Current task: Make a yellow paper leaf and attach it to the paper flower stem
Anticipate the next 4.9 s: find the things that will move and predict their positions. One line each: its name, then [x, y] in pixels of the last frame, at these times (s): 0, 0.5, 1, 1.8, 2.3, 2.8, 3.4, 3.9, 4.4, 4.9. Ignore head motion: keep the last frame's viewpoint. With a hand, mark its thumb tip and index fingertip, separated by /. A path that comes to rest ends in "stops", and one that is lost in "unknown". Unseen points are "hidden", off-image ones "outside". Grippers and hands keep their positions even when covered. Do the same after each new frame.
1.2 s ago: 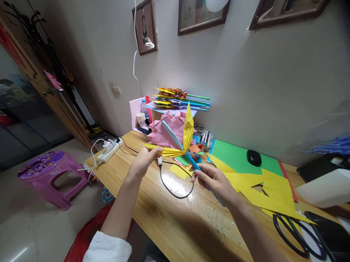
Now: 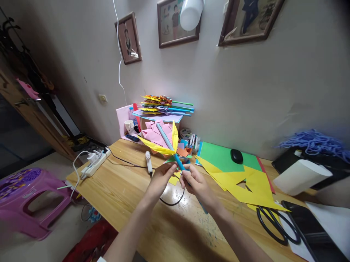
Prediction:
paper flower with blue stem and yellow leaves: [170, 146] [169, 146] [187, 156] [200, 160] [185, 155] [197, 161] [176, 150] [174, 140] [174, 139] [168, 141]
left hand: [176, 165]/[180, 164] [181, 162]/[186, 163] [188, 179]/[190, 187] [196, 181]/[197, 190] [188, 173]/[188, 178] [196, 181]/[197, 189] [185, 171]/[181, 172] [183, 158]/[177, 164] [151, 128]/[152, 131] [144, 128]/[145, 135]
right hand: [184, 169]/[181, 172] [182, 172]/[180, 171] [206, 163]/[205, 156] [231, 150]/[228, 152] [257, 146]/[259, 147] [206, 161]/[204, 157] [239, 154]/[236, 151] [179, 176]/[175, 182] [179, 173]/[178, 180] [178, 176]/[179, 183]

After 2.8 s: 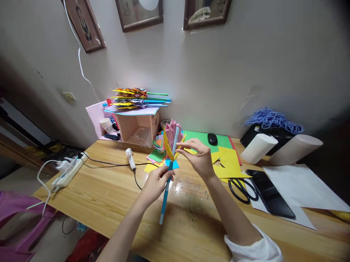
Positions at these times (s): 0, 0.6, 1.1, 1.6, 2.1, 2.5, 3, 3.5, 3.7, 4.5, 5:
paper flower with blue stem and yellow leaves: [172, 151] [151, 144] [148, 133] [148, 133] [141, 136] [140, 137] [137, 138] [152, 134] [164, 141] [192, 132] [207, 128]
black scissors: [242, 188] [242, 188] [242, 188] [242, 188] [242, 188] [242, 188] [242, 188] [242, 188] [242, 188] [236, 188] [233, 194]
left hand: [172, 170]/[174, 177] [162, 163]/[159, 165] [159, 150]/[153, 158] [121, 124]/[124, 128] [112, 126]/[117, 133] [104, 128]/[112, 133] [96, 138]/[100, 138] [165, 161]/[168, 167] [179, 162]/[180, 163] [203, 161]/[201, 163] [204, 157]/[205, 159]
right hand: [179, 150]/[177, 146] [210, 138]/[208, 136] [156, 169]/[153, 175] [155, 166]/[156, 173] [153, 169]/[156, 176] [155, 167]/[156, 172] [157, 164]/[157, 169] [163, 163]/[162, 168] [175, 168]/[174, 172] [243, 198]/[241, 194] [211, 143]/[208, 140]

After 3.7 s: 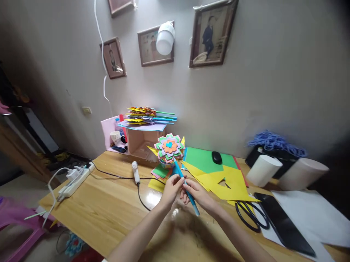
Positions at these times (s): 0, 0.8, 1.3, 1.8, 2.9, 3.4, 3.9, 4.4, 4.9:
paper flower with blue stem and yellow leaves: [172, 155] [197, 149] [211, 146] [218, 147] [216, 148] [216, 149] [204, 153] [196, 154] [197, 153]
black scissors: [250, 213] [245, 212] [239, 219] stops
left hand: [185, 177]/[186, 179] [208, 178]/[207, 180] [209, 173]/[211, 175] [210, 171]/[211, 177] [208, 171]/[209, 176] [213, 175]/[214, 177] [176, 149]/[177, 147] [172, 152]/[170, 152] [172, 153]/[170, 152]
right hand: [182, 182]/[179, 187] [254, 224]/[251, 220] [216, 160]/[213, 158] [218, 157]/[218, 159] [234, 157]/[227, 153] [211, 162]/[205, 161] [208, 168]/[207, 175] [206, 168]/[211, 176] [206, 166]/[211, 174]

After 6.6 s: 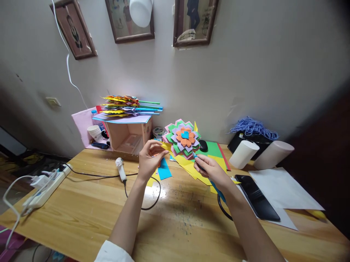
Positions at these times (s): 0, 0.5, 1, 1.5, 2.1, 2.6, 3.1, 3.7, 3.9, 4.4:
left hand: [168, 152]/[161, 144] [166, 155]/[167, 151] [164, 153]/[166, 152] [164, 154]/[166, 151] [165, 154]/[163, 151] [159, 150]/[156, 147] [167, 156]/[161, 147] [162, 150]/[156, 140] [167, 156]/[158, 143] [162, 158]/[166, 155]

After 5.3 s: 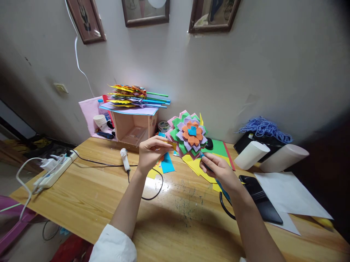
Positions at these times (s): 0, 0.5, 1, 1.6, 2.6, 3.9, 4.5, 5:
paper flower with blue stem and yellow leaves: [191, 141] [192, 140] [191, 140] [188, 140] [192, 124] hidden [212, 145] [204, 167]
black scissors: [224, 205] [224, 205] [224, 205] [224, 205] [224, 205] [224, 205] [224, 205] [231, 199]
left hand: [173, 151]/[171, 147] [170, 146]/[164, 132] [177, 149]/[170, 132] [176, 150]/[168, 132] [129, 129]/[134, 129] [129, 135]/[132, 138] [203, 166]/[200, 170] [185, 184]/[183, 188]
right hand: [202, 157]/[205, 167] [202, 157]/[204, 165] [201, 157]/[204, 165] [199, 157]/[202, 166] [194, 132]/[193, 136] unknown

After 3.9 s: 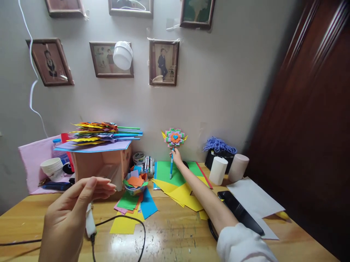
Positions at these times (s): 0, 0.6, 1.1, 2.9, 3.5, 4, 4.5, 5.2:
paper flower with blue stem and yellow leaves: hidden [186, 170] [185, 196] [180, 201] [167, 193] [151, 182] [153, 186] [156, 186]
black scissors: [212, 228] [212, 228] [220, 227] [210, 215] [211, 207] [214, 220] [219, 224] [215, 220]
left hand: [96, 180]/[101, 182] [184, 195]/[183, 201] [171, 227]/[170, 233] [157, 236]/[160, 251] [147, 223]/[148, 225] [136, 220]/[136, 209] [132, 215]/[134, 203] [134, 216]/[135, 204]

